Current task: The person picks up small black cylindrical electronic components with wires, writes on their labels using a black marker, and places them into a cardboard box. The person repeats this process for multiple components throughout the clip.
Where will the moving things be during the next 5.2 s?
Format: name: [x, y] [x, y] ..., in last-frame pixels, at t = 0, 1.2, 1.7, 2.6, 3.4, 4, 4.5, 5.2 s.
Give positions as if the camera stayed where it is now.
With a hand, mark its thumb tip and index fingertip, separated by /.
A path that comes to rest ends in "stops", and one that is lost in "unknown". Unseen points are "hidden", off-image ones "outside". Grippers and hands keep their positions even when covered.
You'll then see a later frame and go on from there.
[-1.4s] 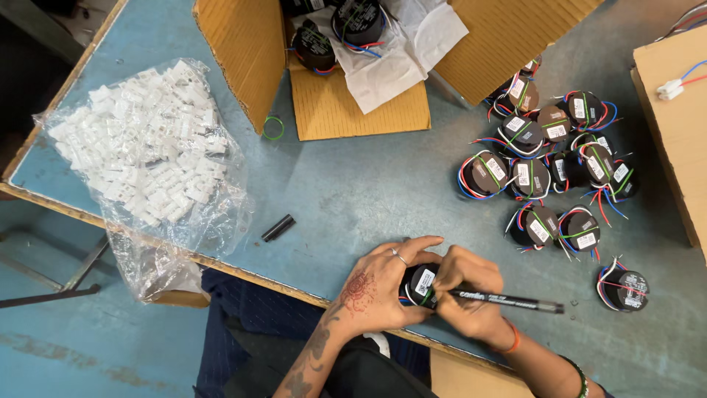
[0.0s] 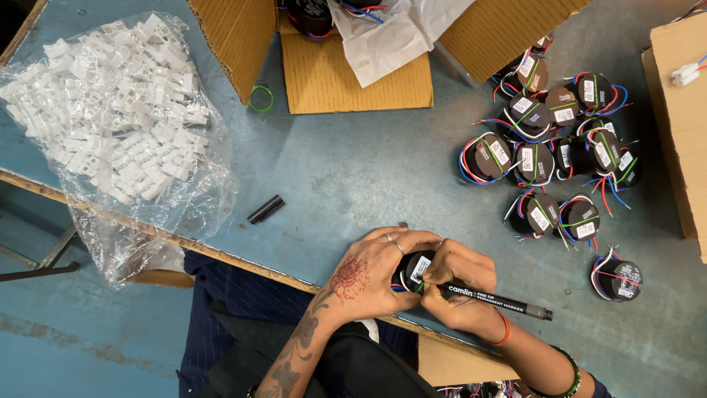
black Camlin marker: [493, 300] [493, 292] [493, 290] [497, 289] [494, 288] [659, 247] outside [660, 245]
black round wired component: [416, 272] [417, 273] [416, 274] [417, 274] [416, 273] [445, 254] [536, 137] [536, 137]
black round wired component: [360, 3] [360, 3] [360, 3] [360, 3] [360, 3] [360, 3] [398, 100] [445, 220]
left hand: [418, 296]/[434, 239] [423, 299]/[433, 242] [423, 300]/[433, 245] [424, 300]/[431, 246] [423, 302]/[432, 247] [460, 293]/[492, 223] outside [431, 244]/[438, 171]
right hand: [430, 281]/[440, 282] [432, 276]/[440, 277] [431, 276]/[439, 274] [433, 272]/[442, 273] [433, 273]/[442, 273] [591, 225]/[595, 226] [669, 217]/[666, 234] [590, 217]/[595, 224]

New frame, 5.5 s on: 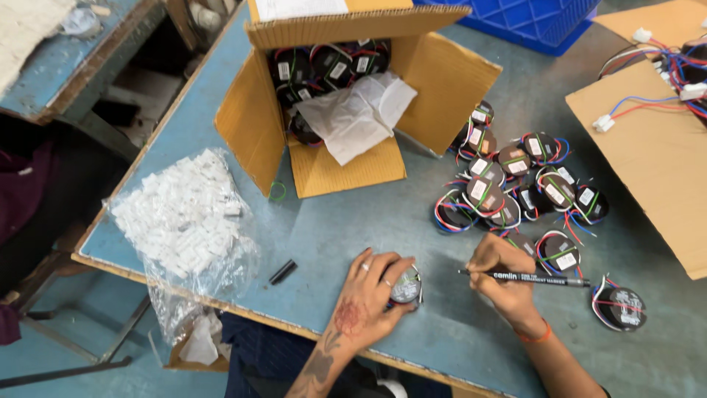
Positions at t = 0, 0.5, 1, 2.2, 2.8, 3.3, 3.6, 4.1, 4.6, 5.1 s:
black Camlin marker: [526, 277] [526, 279] [522, 282] [467, 325] [465, 324] [466, 323] [469, 319] [465, 319] [464, 314] [464, 311]
black round wired component: [402, 284] [403, 291] [387, 285] [404, 310] stops
left hand: [417, 315]/[414, 258] [390, 267]/[385, 249] [396, 291]/[379, 263] [416, 325]/[406, 284] [415, 322]/[404, 284] [414, 322]/[402, 283] [413, 325]/[402, 285] stops
right hand: [474, 275]/[478, 275] [476, 274]/[476, 276] [473, 278]/[473, 280] [418, 317]/[422, 314] [414, 315]/[418, 313] [413, 314]/[419, 313] [416, 312]/[422, 310] [414, 310]/[418, 309] [414, 306]/[418, 304] [412, 302]/[418, 301]

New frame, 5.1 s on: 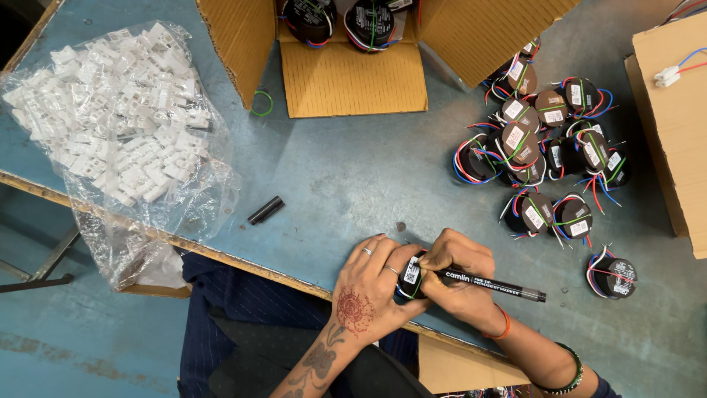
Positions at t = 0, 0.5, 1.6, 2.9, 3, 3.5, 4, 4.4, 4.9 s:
black Camlin marker: [486, 283] [497, 280] [701, 246] [671, 238] [670, 241] [504, 282] [493, 287] stops
black round wired component: [412, 274] [413, 272] [560, 158] stops
black round wired component: [309, 19] [309, 19] [299, 11] [373, 185] [378, 189] [436, 269] [421, 268] stops
left hand: [425, 297]/[416, 247] [425, 296]/[418, 246] [334, 53]/outside [382, 204]/[350, 159] [394, 218]/[369, 159] [442, 291]/[436, 238] [424, 296]/[428, 242] stops
right hand: [424, 267]/[433, 267] [433, 272]/[441, 270] [649, 203]/[641, 214] [609, 201]/[608, 208] [607, 205]/[606, 212] [442, 282]/[450, 277] [430, 274]/[438, 272] stops

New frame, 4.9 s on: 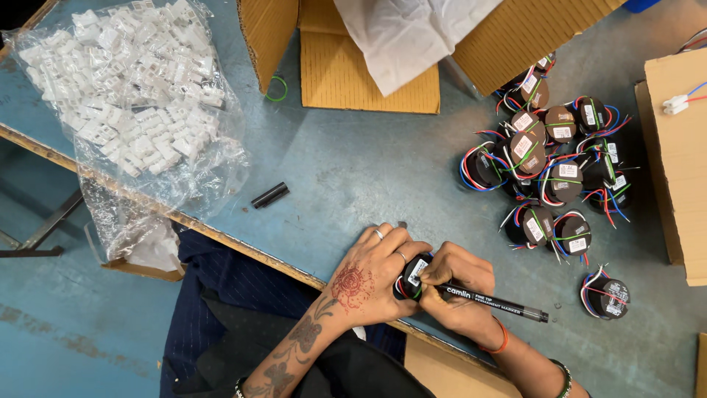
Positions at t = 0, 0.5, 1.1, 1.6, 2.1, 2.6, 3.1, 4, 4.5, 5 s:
black Camlin marker: [488, 302] [492, 299] [491, 296] [491, 295] [493, 293] [608, 271] [696, 278] outside [697, 279] [672, 286]
black round wired component: [418, 275] [418, 276] [419, 276] [418, 277] [417, 277] [426, 275] [563, 123] [554, 121] stops
left hand: [417, 304]/[428, 250] [418, 303]/[426, 251] [417, 302]/[427, 251] [419, 302]/[427, 253] [420, 304]/[427, 253] [436, 304]/[447, 249] [576, 152]/[589, 86] outside outside [432, 246]/[430, 219]
right hand: [426, 280]/[435, 282] [430, 279]/[437, 278] [429, 277]/[436, 276] [429, 277]/[438, 276] [429, 276]/[439, 275] [550, 240]/[555, 248] [653, 229]/[651, 239] [653, 226]/[650, 234] [645, 225]/[637, 233] [605, 239]/[606, 246]

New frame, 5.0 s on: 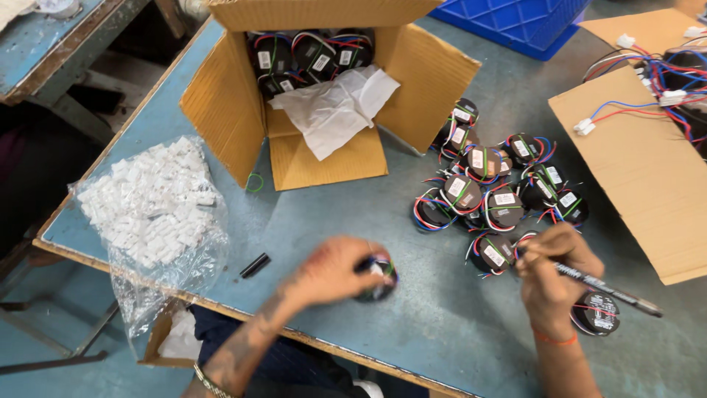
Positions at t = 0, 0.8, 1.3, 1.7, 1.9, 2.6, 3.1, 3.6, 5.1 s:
black Camlin marker: [597, 285] [458, 316] [453, 322] [453, 321] [452, 319] [454, 318] [453, 317] [453, 315] [609, 287]
black round wired component: [376, 276] [393, 310] [393, 309] [392, 309] [392, 309] [391, 310] [391, 311] [390, 311] [498, 189]
left hand: [388, 281]/[386, 258] [395, 336]/[395, 286] [392, 334]/[394, 283] [389, 332]/[392, 282] [390, 332]/[393, 282] [388, 334]/[392, 284] [389, 333]/[392, 284] [389, 333]/[391, 286] [502, 214]/[496, 161]
right hand: [534, 252]/[536, 259] [407, 315]/[412, 311] [401, 313]/[404, 312] [399, 311]/[404, 310] [400, 310]/[405, 308] [402, 311]/[406, 311] [399, 309]/[405, 306] [399, 307]/[405, 306] [567, 240]/[562, 245]

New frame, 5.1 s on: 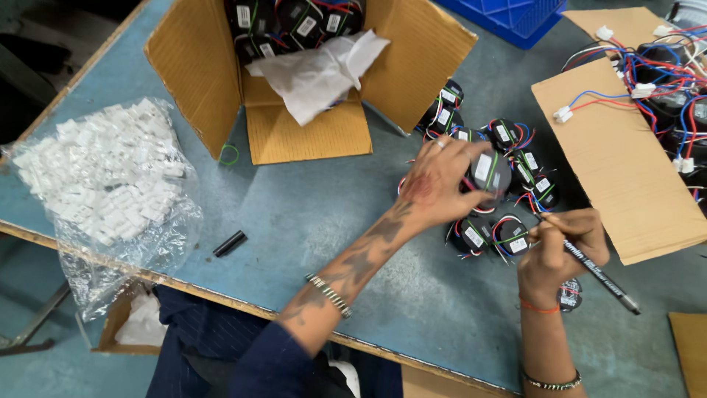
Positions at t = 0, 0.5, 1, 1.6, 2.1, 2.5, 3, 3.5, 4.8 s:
black Camlin marker: [591, 268] [591, 265] [573, 264] [541, 271] [473, 288] [449, 303] [439, 311] [440, 309] [440, 303]
black round wired component: [487, 172] [485, 153] stops
black round wired component: [300, 21] [299, 10] [256, 17] [362, 261] [381, 293] [381, 291] [380, 287] [378, 288] [375, 290]
left hand: [491, 197]/[487, 143] [337, 31]/[336, 8] [306, 61]/[285, 39] [371, 267]/[339, 247] [398, 324]/[388, 255] [396, 305]/[380, 264] [383, 301]/[378, 264] [385, 300]/[377, 264] [393, 306]/[376, 266]
right hand: [553, 222]/[548, 228] [551, 217]/[546, 226] [533, 216]/[533, 223] [492, 234]/[496, 240] [418, 285]/[423, 283] [394, 299]/[399, 296] [386, 298]/[393, 295] [386, 297]/[394, 295] [387, 293]/[393, 290]

